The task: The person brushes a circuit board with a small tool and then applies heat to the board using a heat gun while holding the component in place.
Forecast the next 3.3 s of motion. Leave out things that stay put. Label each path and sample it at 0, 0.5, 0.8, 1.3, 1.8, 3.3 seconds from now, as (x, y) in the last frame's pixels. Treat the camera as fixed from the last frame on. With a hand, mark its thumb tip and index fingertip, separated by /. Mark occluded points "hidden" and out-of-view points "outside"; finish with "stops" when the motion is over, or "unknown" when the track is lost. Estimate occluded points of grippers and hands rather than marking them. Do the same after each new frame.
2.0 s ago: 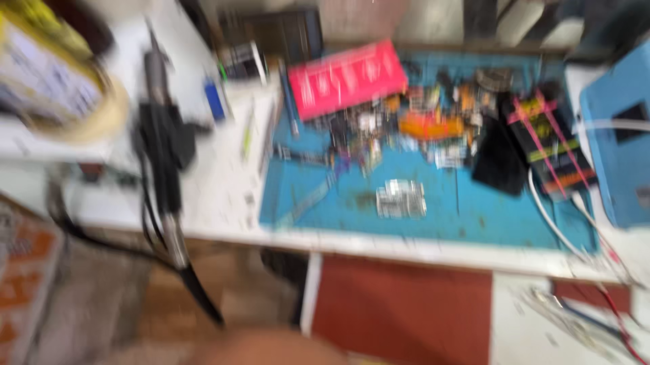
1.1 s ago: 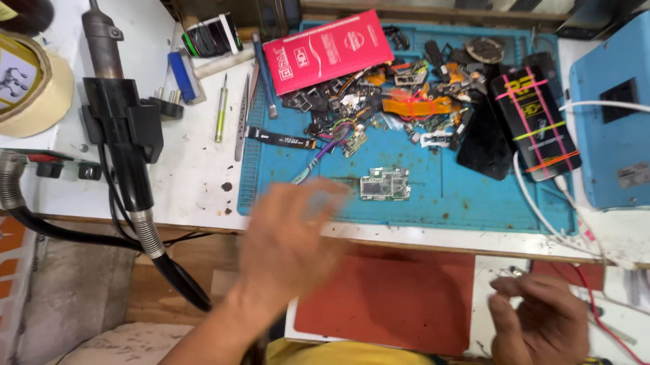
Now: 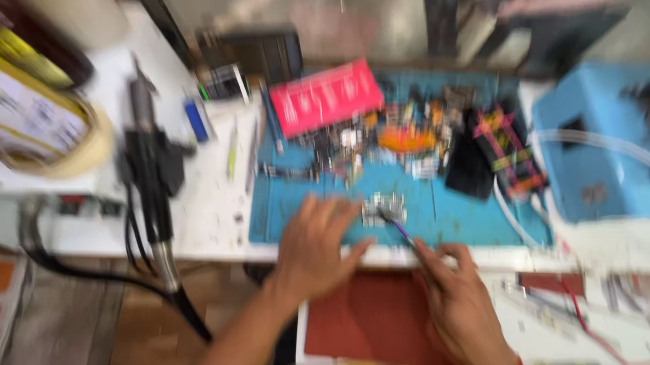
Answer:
purple and teal toothbrush: (418, 251) (406, 260) (426, 236) (401, 251) (409, 251) (420, 247)
left hand: (366, 246)/(355, 210) (376, 237)/(365, 213) (372, 236)/(362, 213) (368, 245)/(367, 227) stops
right hand: (429, 283)/(418, 248) (425, 286)/(412, 241) (436, 278)/(419, 234) (423, 274)/(402, 236) (420, 271)/(411, 236) (424, 264)/(408, 230)

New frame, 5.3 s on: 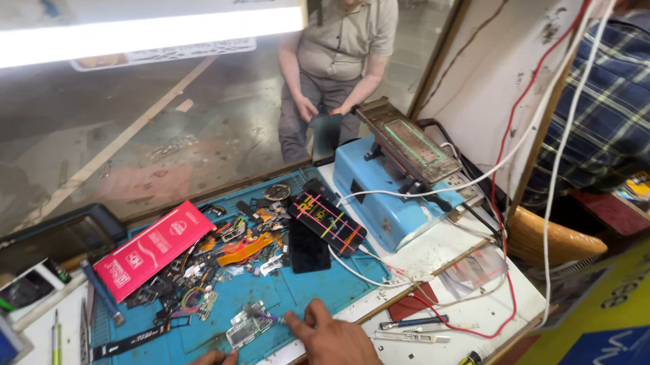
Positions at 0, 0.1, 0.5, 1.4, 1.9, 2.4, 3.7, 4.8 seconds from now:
purple and teal toothbrush: (292, 323) outside (288, 342) (289, 336) (293, 345) (293, 362) (288, 350) (296, 341)
right hand: (308, 352)/(293, 329) outside/(279, 352) outside/(279, 343) outside/(283, 338) outside/(286, 339) outside/(294, 344) outside/(281, 344) outside/(279, 331)

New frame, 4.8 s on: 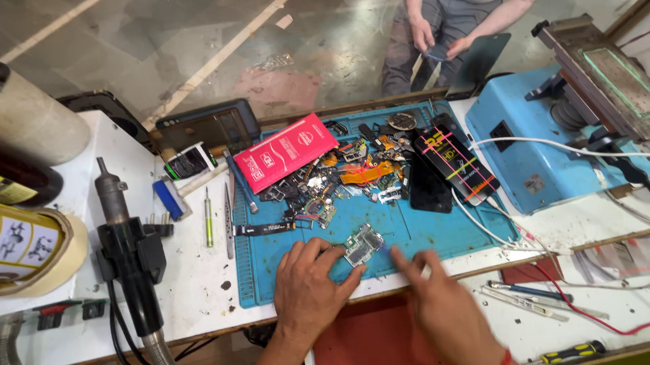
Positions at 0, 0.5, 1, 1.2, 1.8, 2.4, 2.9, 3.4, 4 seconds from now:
purple and teal toothbrush: (403, 266) (399, 246) (384, 277) (388, 278) (408, 259) (401, 274) (399, 266) (390, 275) (401, 269)
right hand: (410, 296)/(389, 251) (413, 280)/(386, 242) (407, 289)/(377, 251) (413, 294)/(380, 256) (415, 294)/(384, 252) (411, 279)/(384, 248) (414, 283)/(375, 254) (416, 292)/(384, 256) (412, 292)/(385, 256)

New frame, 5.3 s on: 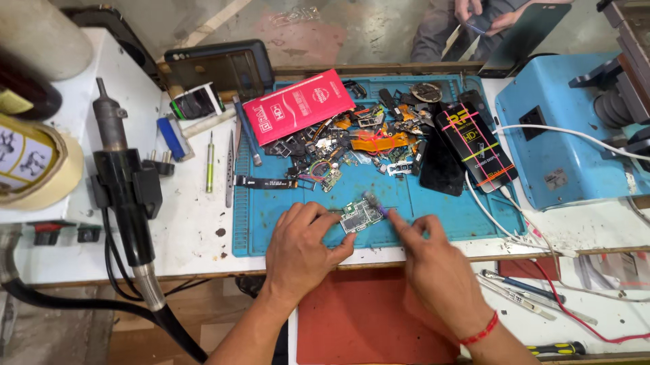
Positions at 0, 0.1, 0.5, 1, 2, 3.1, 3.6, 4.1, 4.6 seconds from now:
purple and teal toothbrush: (402, 228) (380, 247) (407, 227) (392, 244) (397, 254) (389, 251) (425, 197) (422, 187) (440, 203)
black heat gun with hose: (124, 197) (124, 197) (124, 197) (124, 197) (124, 197) (124, 197) (124, 197) (106, 196) (327, 263)
left hand: (350, 237)/(338, 217) (352, 237)/(339, 218) (354, 236)/(341, 216) (353, 236)/(340, 215) (353, 234)/(342, 202) (351, 234)/(340, 205) (321, 228)/(305, 202) (90, 248)/(133, 224) (279, 262)/(282, 243)
right hand: (405, 260)/(380, 219) (402, 267)/(375, 224) (405, 258)/(388, 221) (404, 264)/(379, 219) (409, 267)/(388, 224) (410, 264)/(379, 217) (424, 208)/(433, 175) (419, 196)/(429, 171) (385, 262)/(391, 201)

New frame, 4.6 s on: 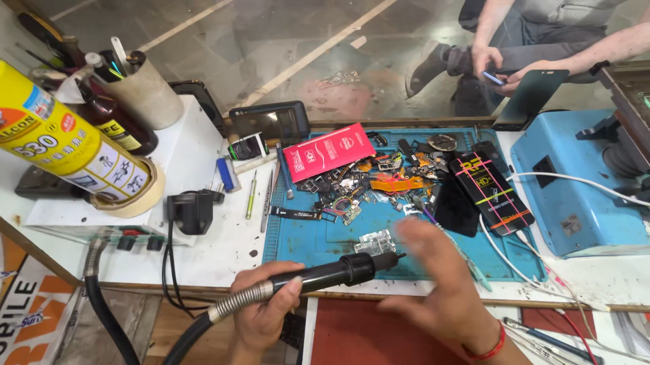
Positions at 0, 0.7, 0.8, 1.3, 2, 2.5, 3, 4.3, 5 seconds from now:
small phone circuit board: (375, 244) (377, 244) (380, 245) (377, 237) (376, 253) (380, 259) (378, 250) stops
black heat gun with hose: (333, 274) (304, 198) (316, 188) (319, 179) (306, 234) (306, 257) (305, 246) stops
left hand: (297, 278)/(302, 264) (321, 187)/(332, 191) (323, 182)/(333, 189) (333, 196)/(338, 202) (304, 239)/(314, 240) (310, 250)/(318, 252) (312, 243)/(320, 242) stops
right hand: (391, 288)/(397, 231) (381, 261)/(381, 225) (384, 258)/(384, 229) (384, 255)/(381, 220) (389, 271)/(377, 240) (392, 272)/(380, 242) (388, 267)/(384, 233) (392, 262)/(385, 231) (392, 261)/(385, 228)

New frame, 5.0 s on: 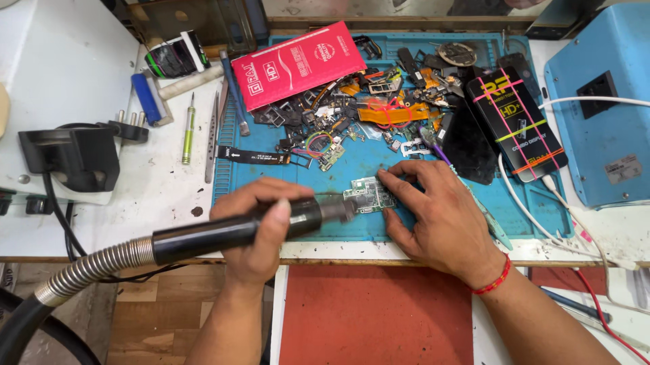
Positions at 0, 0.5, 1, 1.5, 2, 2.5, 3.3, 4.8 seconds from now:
black heat gun with hose: (264, 225) (274, 233) (276, 227) (276, 228) (268, 226) (260, 222) (275, 235) (264, 228)
left hand: (283, 202)/(292, 195) (290, 204)/(297, 196) (298, 209)/(302, 197) (299, 213)/(302, 200) (294, 214)/(298, 201) (284, 207)/(291, 196) (294, 211)/(298, 199) (287, 212)/(299, 202)

